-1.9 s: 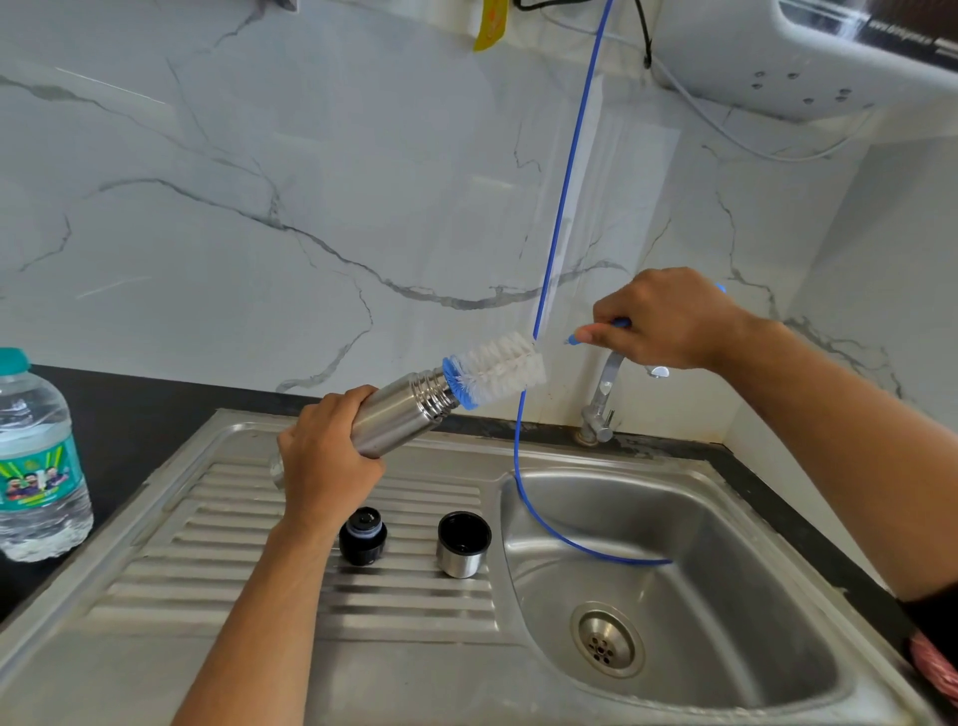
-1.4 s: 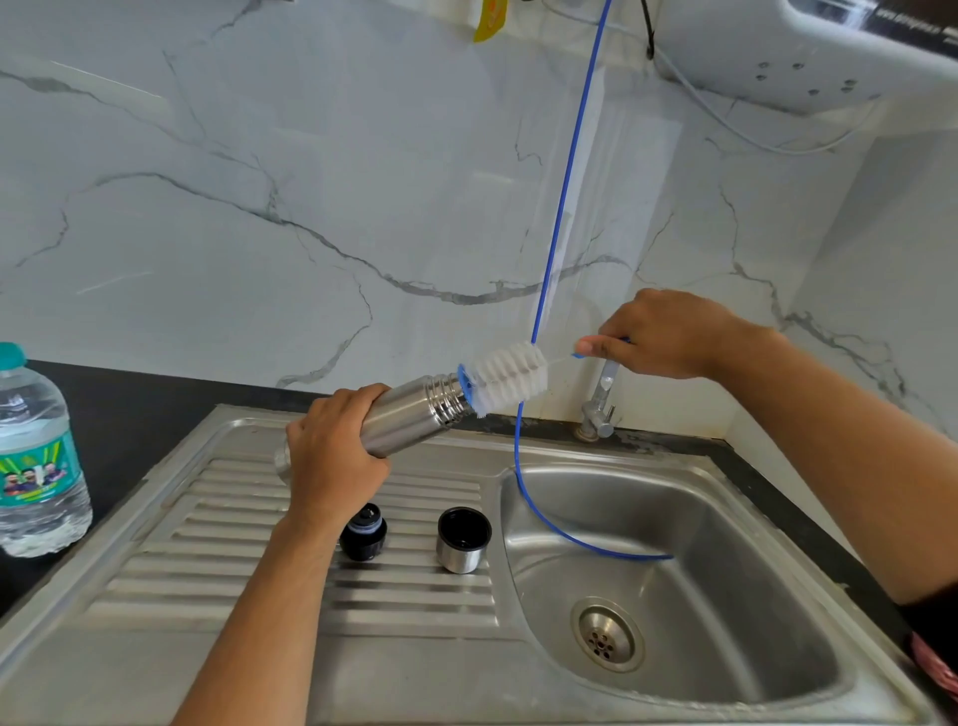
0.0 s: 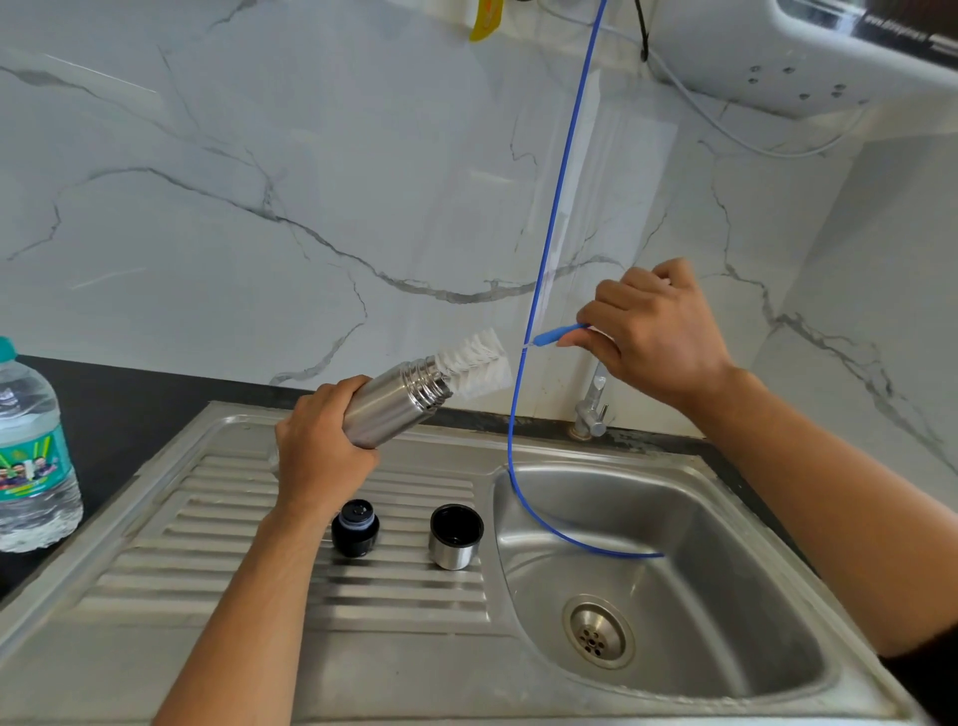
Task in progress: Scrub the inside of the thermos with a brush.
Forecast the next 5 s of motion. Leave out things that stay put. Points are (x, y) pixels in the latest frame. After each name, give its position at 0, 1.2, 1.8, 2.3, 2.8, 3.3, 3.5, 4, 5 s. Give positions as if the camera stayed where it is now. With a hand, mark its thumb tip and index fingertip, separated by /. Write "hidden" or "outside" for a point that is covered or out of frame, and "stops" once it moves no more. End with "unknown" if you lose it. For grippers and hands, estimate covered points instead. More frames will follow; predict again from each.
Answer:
stainless steel thermos: (371, 415) (386, 420) (391, 421) (397, 423) (400, 427) (399, 424) (389, 419) stops
blue and white bottle brush: (486, 359) (471, 385) (483, 384) (488, 380) (502, 400) (501, 407) (485, 390) (497, 405) (486, 387)
left hand: (368, 452)/(361, 382) (381, 456)/(383, 390) (387, 456)/(386, 389) (393, 461)/(390, 393) (394, 460)/(399, 393) (388, 459)/(394, 392) (387, 454)/(383, 388) (393, 452)/(400, 389) (388, 454)/(390, 390)
right hand: (566, 329)/(598, 321) (549, 353)/(588, 355) (519, 365)/(552, 366) (513, 376)/(543, 370) (513, 385)/(557, 400) (503, 382)/(556, 417) (502, 393)/(542, 388) (551, 377)/(598, 409) (500, 375)/(541, 381)

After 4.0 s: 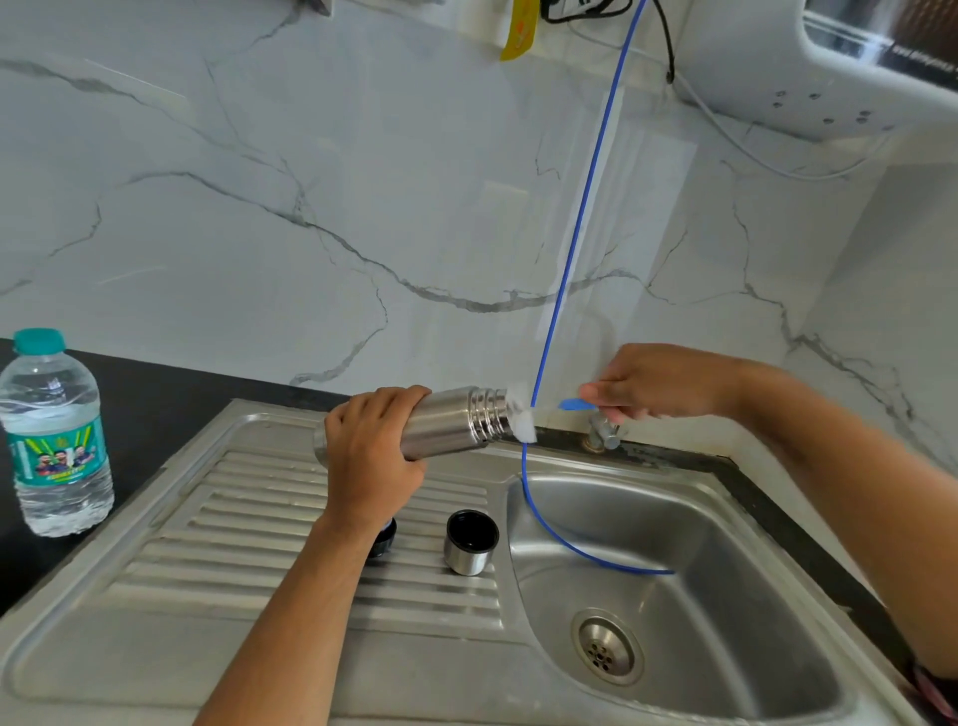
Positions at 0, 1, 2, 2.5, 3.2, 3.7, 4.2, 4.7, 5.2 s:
stainless steel thermos: (418, 428) (412, 424) (407, 422) (420, 429) (416, 421) (420, 429) (439, 435) (431, 433) (426, 425)
blue and white bottle brush: (519, 413) (509, 396) (496, 397) (521, 403) (517, 407) (523, 417) (545, 426) (539, 429) (518, 416)
right hand: (574, 388)/(619, 422) (524, 385)/(564, 391) (565, 383)/(612, 387) (545, 390)/(590, 394) (530, 409)/(570, 418) (528, 410)/(563, 418) (542, 406)/(582, 442) (539, 414)/(578, 457) (547, 411)/(590, 417)

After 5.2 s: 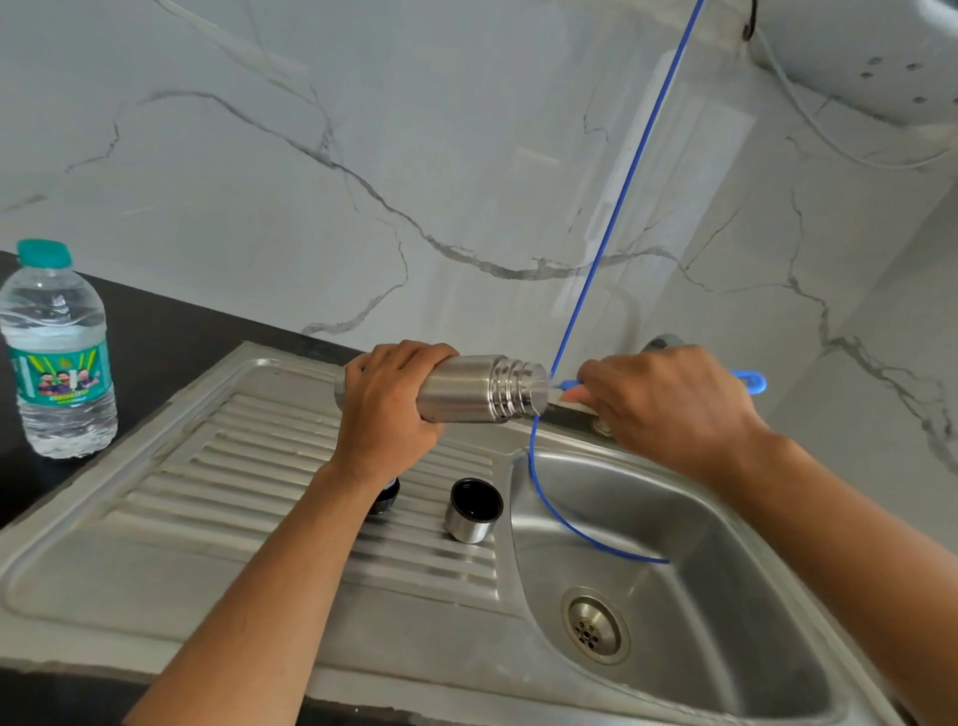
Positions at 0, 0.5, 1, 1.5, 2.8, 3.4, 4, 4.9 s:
stainless steel thermos: (440, 388) (438, 400) (439, 399) (434, 391) (422, 381) (429, 393) (390, 389) (396, 389)
blue and white bottle brush: (542, 388) (549, 416) (542, 407) (547, 398) (539, 375) (536, 398) (548, 374) (594, 374)
left hand: (431, 421)/(444, 357) (423, 426)/(448, 367) (424, 427)/(446, 368) (412, 417)/(434, 355) (407, 409)/(423, 351) (413, 424)/(436, 366) (381, 421)/(397, 358) (384, 424)/(403, 359)
right hand: (574, 386)/(619, 397) (550, 395)/(581, 421) (571, 385)/(627, 430) (585, 387)/(618, 402) (546, 365)/(588, 372) (540, 389)/(569, 391) (602, 365)/(616, 379) (633, 362)/(664, 388)

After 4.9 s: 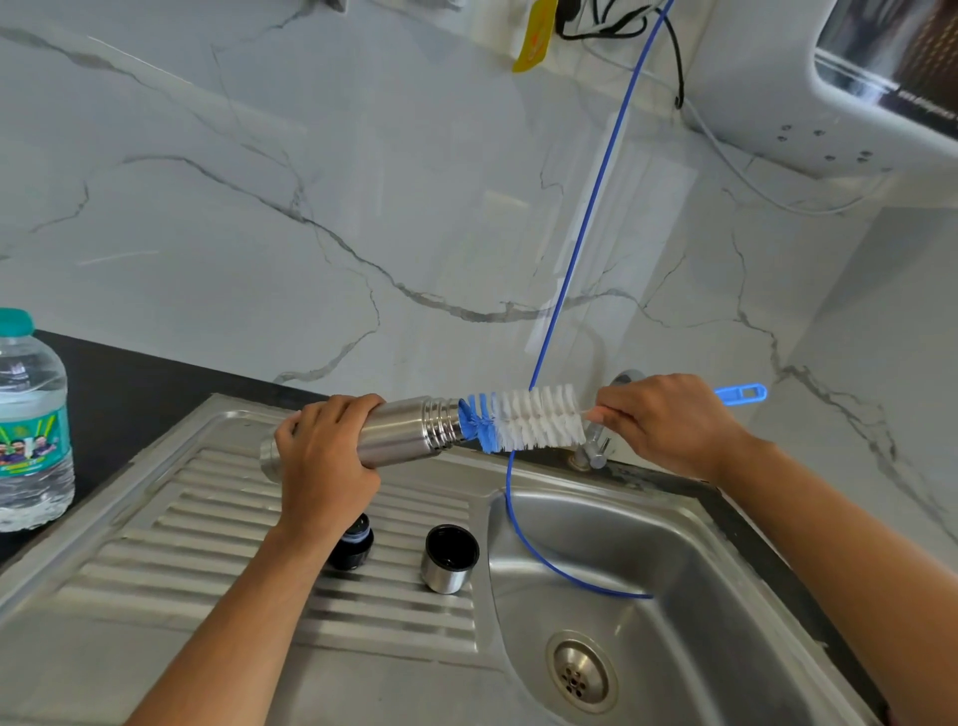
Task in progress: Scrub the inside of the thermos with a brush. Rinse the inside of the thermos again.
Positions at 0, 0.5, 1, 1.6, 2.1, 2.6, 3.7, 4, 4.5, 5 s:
stainless steel thermos: (368, 437) (376, 442) (386, 443) (362, 428) (348, 397) (338, 385) (428, 397) (502, 434) (596, 528) (624, 549)
blue and white bottle brush: (558, 416) (573, 424) (592, 426) (623, 413) (500, 430) (378, 443) (365, 440) stops
left hand: (357, 473)/(375, 407) (364, 476)/(383, 412) (371, 480)/(393, 414) (356, 468)/(355, 400) (365, 444)/(338, 378) (358, 438)/(326, 375) (452, 450)/(416, 379) (526, 500)/(488, 410) outside/(589, 685) outside/(583, 722)
right hand: (594, 402)/(626, 426) (602, 418)/(626, 433) (614, 419)/(655, 459) (632, 425)/(675, 466) (534, 457)/(524, 479) (415, 448)/(411, 451) (412, 409)/(438, 389) (488, 444)/(523, 411) (573, 534)/(604, 483) (594, 569)/(594, 505)

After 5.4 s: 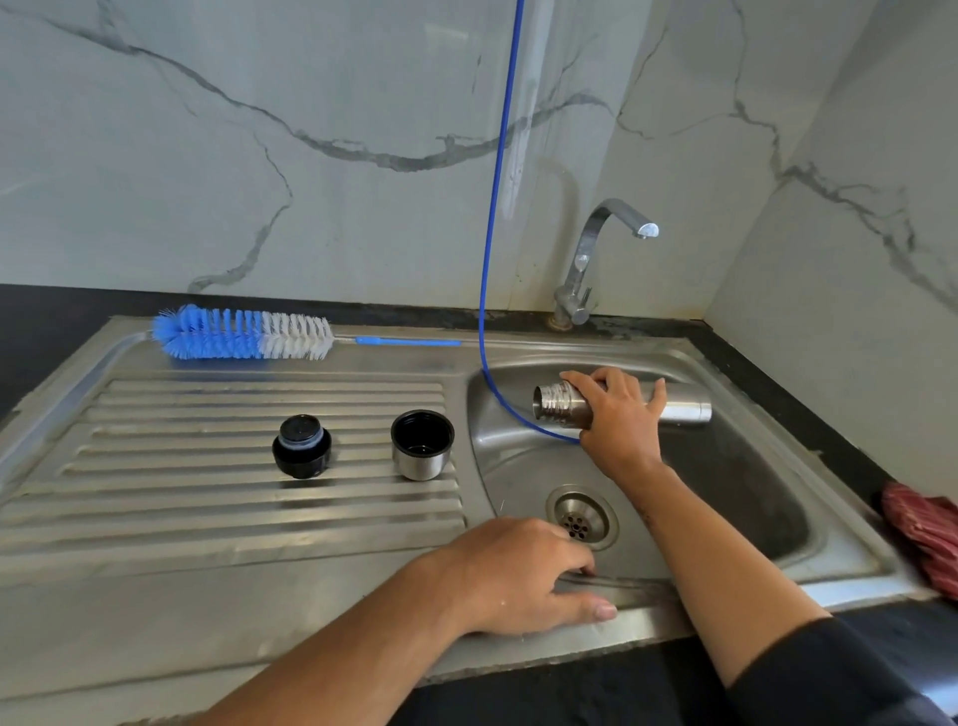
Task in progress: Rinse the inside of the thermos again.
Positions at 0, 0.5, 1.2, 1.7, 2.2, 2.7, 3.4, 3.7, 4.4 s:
stainless steel thermos: (623, 404) (612, 395) (590, 394) (596, 399) (609, 383) (596, 381) stops
chrome faucet lever: (585, 298) (585, 298) (585, 298) (585, 298) (585, 298) (585, 298) (577, 304) (569, 313) (569, 314)
left hand: (611, 606)/(586, 576) (611, 607)/(584, 576) (612, 607)/(583, 583) (614, 607)/(585, 580) (604, 485)/(597, 453) (581, 290)/(577, 280) (576, 301)/(568, 303) (559, 324)/(554, 317) (557, 319)/(554, 318)
right hand: (592, 431)/(569, 376) (587, 439)/(551, 389) (566, 443)/(528, 406) (570, 440)/(533, 400) (582, 373)/(621, 325) (576, 362)/(612, 337) (575, 352)/(623, 324) (574, 353)/(619, 327) (572, 357)/(616, 328)

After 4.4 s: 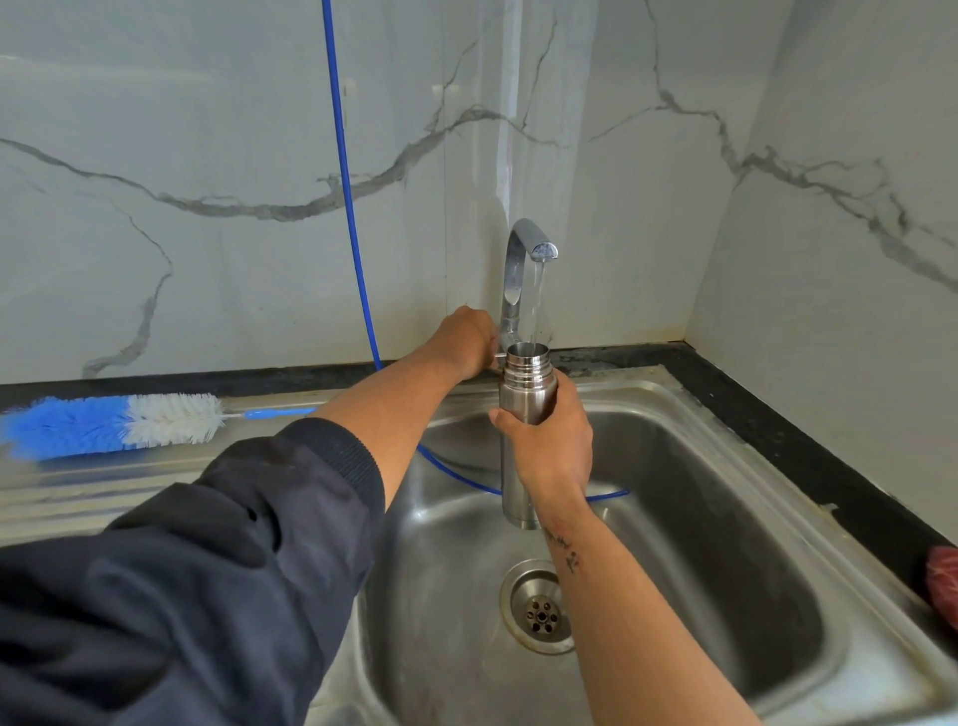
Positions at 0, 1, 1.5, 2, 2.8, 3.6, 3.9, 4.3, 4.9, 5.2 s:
stainless steel thermos: (524, 434) (525, 433) (525, 433) (526, 434) (527, 434) (528, 437) (531, 438) (495, 459) (484, 469) (487, 457)
chrome faucet lever: (498, 356) (499, 356) (500, 356) (500, 355) (510, 338) stops
left hand: (490, 363)/(486, 362) (487, 361)/(487, 366) (492, 365)/(487, 364) (494, 364)/(487, 362) (507, 329)/(505, 333) (486, 330)/(492, 319) (515, 544)/(506, 522) outside outside outside
right hand: (491, 411)/(546, 369) (493, 411)/(546, 369) (493, 411)/(546, 368) (495, 411)/(548, 369) (495, 410)/(549, 370) (500, 413)/(545, 382) (498, 422)/(540, 394) (468, 441)/(524, 407) (455, 439)/(506, 405) (453, 439)/(507, 398)

